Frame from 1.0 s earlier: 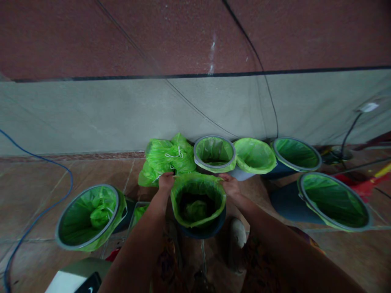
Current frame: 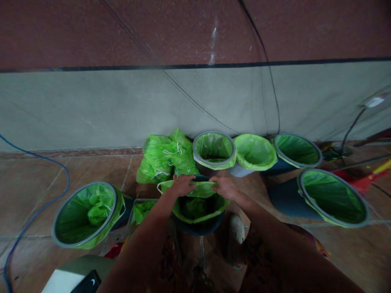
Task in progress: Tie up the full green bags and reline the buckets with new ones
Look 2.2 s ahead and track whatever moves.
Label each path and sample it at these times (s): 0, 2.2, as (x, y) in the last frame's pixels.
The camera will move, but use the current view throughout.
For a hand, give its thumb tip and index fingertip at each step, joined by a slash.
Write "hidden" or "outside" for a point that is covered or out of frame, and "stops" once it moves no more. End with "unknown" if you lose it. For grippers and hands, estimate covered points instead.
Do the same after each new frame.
left hand: (195, 187)/(195, 179) (179, 225)/(182, 229)
right hand: (213, 188)/(209, 185) (205, 174)/(203, 175)

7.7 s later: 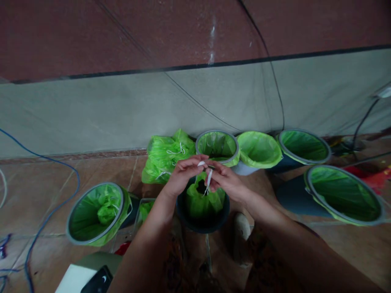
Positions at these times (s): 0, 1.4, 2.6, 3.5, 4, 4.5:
left hand: (203, 168)/(205, 167) (218, 192)/(218, 198) (205, 183)/(208, 187) (204, 179)/(206, 184) (201, 183)/(203, 185) (203, 180)/(202, 181)
right hand: (205, 171)/(203, 168) (224, 158)/(221, 153) (207, 185)/(205, 184) (206, 184)/(205, 184) stops

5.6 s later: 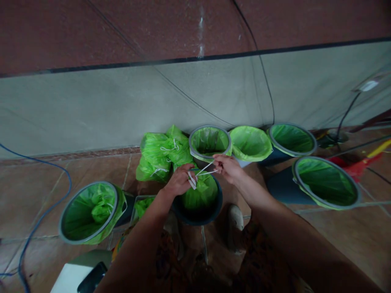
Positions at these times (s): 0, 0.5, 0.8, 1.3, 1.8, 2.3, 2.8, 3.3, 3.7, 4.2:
left hand: (196, 178)/(195, 183) (191, 175)/(190, 179) (186, 174)/(187, 177) (192, 165)/(188, 174) (206, 176)/(205, 178) (203, 172)/(202, 179) (199, 172)/(197, 170) (196, 175)/(201, 173) (198, 171)/(198, 172) (190, 176)/(192, 179)
right hand: (215, 159)/(215, 157) (217, 163)/(220, 163) (217, 162)/(223, 163) (216, 155)/(218, 154) (205, 161)/(202, 158) (206, 175)/(197, 174) (202, 175)/(202, 179) (203, 173)/(199, 176) (199, 173)/(199, 176) (209, 173)/(208, 178)

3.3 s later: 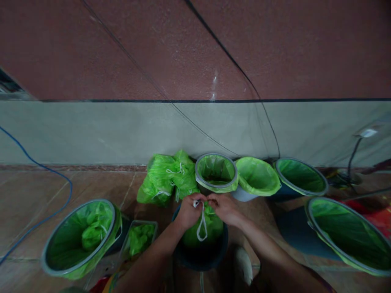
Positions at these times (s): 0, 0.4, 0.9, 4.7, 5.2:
green drawstring bag: (202, 227) (203, 228) (203, 228) (165, 174) (167, 167)
left hand: (202, 205)/(207, 204) (204, 201)/(204, 203) (195, 205)/(197, 209) (147, 171)/(148, 171) (167, 182)/(163, 166)
right hand: (209, 204)/(205, 207) (206, 204)/(205, 207) (216, 205)/(214, 209) (176, 168)/(184, 163) unknown

